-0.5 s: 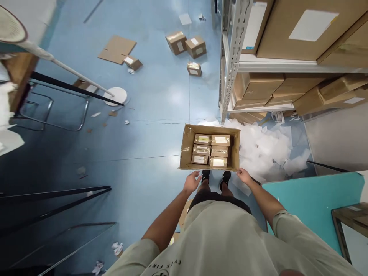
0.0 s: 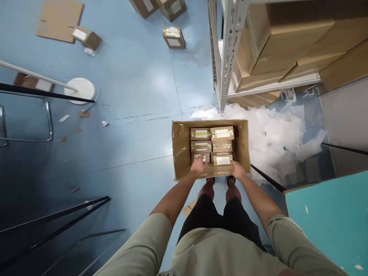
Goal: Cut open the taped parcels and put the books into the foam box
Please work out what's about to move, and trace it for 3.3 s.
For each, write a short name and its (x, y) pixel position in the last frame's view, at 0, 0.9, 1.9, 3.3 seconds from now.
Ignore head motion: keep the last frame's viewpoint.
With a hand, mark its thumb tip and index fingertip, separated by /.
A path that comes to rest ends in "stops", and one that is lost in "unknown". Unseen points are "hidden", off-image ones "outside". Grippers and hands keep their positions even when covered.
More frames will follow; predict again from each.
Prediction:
left hand: (206, 161)/(205, 155) (215, 145)/(216, 129) (193, 171)/(190, 155) unknown
right hand: (230, 169)/(230, 160) (227, 165)/(217, 161) unknown

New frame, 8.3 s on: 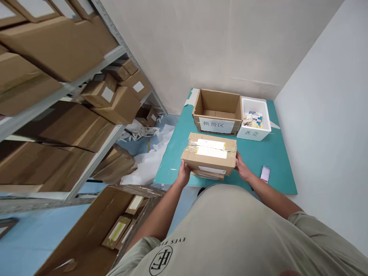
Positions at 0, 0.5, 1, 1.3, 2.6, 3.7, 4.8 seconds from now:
taped cardboard parcel with white labels: (210, 153) (204, 157) (199, 157) (194, 160) (183, 159) (206, 157) (219, 158)
yellow and black utility knife: (249, 182) (249, 182) (249, 182) (249, 182) (247, 178) (254, 184) (195, 156)
left hand: (183, 155)/(193, 152) (172, 161)/(185, 155) (170, 160)/(182, 155) (165, 164)/(176, 156) (158, 181)/(175, 167) (154, 166)/(171, 161) (190, 163)/(194, 156)
right hand: (235, 157)/(231, 146) (230, 164)/(227, 149) (235, 167)/(234, 152) (243, 182)/(249, 175) (246, 186)/(245, 180) (254, 182)/(253, 183) (211, 154)/(211, 149)

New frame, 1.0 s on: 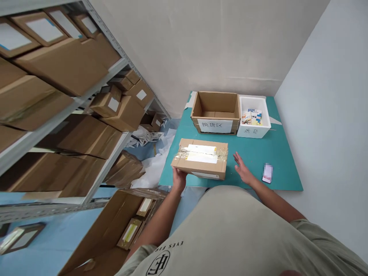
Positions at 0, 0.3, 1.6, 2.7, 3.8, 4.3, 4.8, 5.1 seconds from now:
taped cardboard parcel with white labels: (201, 158) (196, 161) (184, 160) (206, 157) (219, 158) stops
yellow and black utility knife: (252, 180) (252, 180) (250, 176) (253, 181) (190, 157) (187, 155) stops
left hand: (171, 162)/(184, 157) (166, 166)/(177, 158) (159, 183)/(177, 169) (156, 169)/(173, 163) (190, 164)/(194, 157) (191, 164)/(196, 155) (193, 161)/(197, 156) (195, 162)/(196, 159)
right hand: (234, 165)/(235, 151) (247, 181)/(253, 173) (250, 184)/(249, 179) (255, 179)/(255, 181) (208, 154)/(208, 149) (205, 153)/(204, 148) stops

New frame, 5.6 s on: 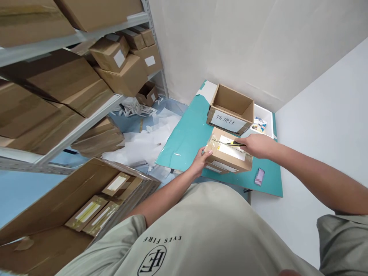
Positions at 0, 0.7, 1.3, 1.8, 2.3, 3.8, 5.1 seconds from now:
taped cardboard parcel with white labels: (229, 152) (226, 150) (230, 150) (223, 149) stops
yellow and black utility knife: (236, 144) (255, 154) (251, 156) (251, 155) (253, 155) (261, 160) (257, 163)
left hand: (213, 150)/(209, 148) (208, 146)/(205, 148) (226, 147)/(221, 126) (228, 146)/(227, 139) (224, 139)/(226, 137) (226, 151)/(221, 142) (229, 159)/(218, 146)
right hand: (240, 147)/(235, 143) (262, 157)/(256, 153) (261, 161)/(251, 155) (264, 161)/(252, 154) (264, 160)/(251, 153) (256, 160)/(249, 153) (252, 163)/(246, 161)

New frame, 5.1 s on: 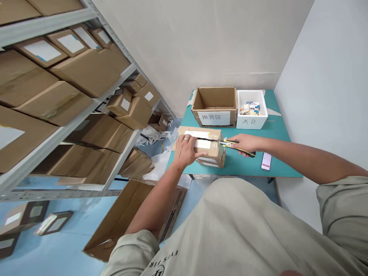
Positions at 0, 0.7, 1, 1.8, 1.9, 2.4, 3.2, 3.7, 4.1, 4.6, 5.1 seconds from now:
yellow and black utility knife: (236, 146) (241, 148) (239, 149) (238, 150) (240, 151) (243, 144) (247, 151) (256, 150) (251, 148) (233, 142) (227, 125)
left hand: (209, 151)/(198, 142) (210, 153)/(199, 144) (210, 153)/(199, 144) (210, 153)/(199, 142) (210, 152)/(199, 142) (210, 155)/(204, 141) (212, 154)/(207, 141) (209, 152)/(207, 139) (197, 142)/(202, 140) (200, 137)/(205, 137) (197, 129)/(197, 133)
right hand: (227, 148)/(225, 148) (229, 149)/(227, 147) (229, 148)/(227, 148) (227, 150)/(227, 151) (230, 150)/(229, 150) (238, 149)/(233, 139) (236, 152)/(232, 146) (249, 149)/(247, 140) (244, 144)/(247, 138) (228, 141)/(231, 139) (233, 128)/(225, 124)

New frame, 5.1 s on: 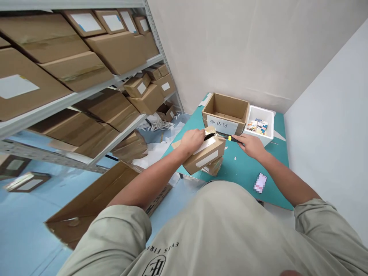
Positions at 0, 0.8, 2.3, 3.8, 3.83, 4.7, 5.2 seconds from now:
taped cardboard parcel with white labels: (201, 152) (202, 153) (206, 150) (210, 151) stops
yellow and black utility knife: (233, 139) (224, 133) (246, 146) (250, 161) (251, 161) (245, 162) (256, 159)
left hand: (204, 134)/(202, 138) (200, 135)/(201, 137) (212, 161)/(208, 151) (211, 165)/(211, 154) (211, 165)/(211, 154) (210, 163)/(210, 151) (198, 160)/(205, 160)
right hand: (238, 143)/(231, 136) (232, 133)/(224, 131) (237, 151)/(235, 145) (235, 159)/(239, 156) (235, 159)/(238, 157) (236, 164)/(238, 159) (249, 162)/(254, 153)

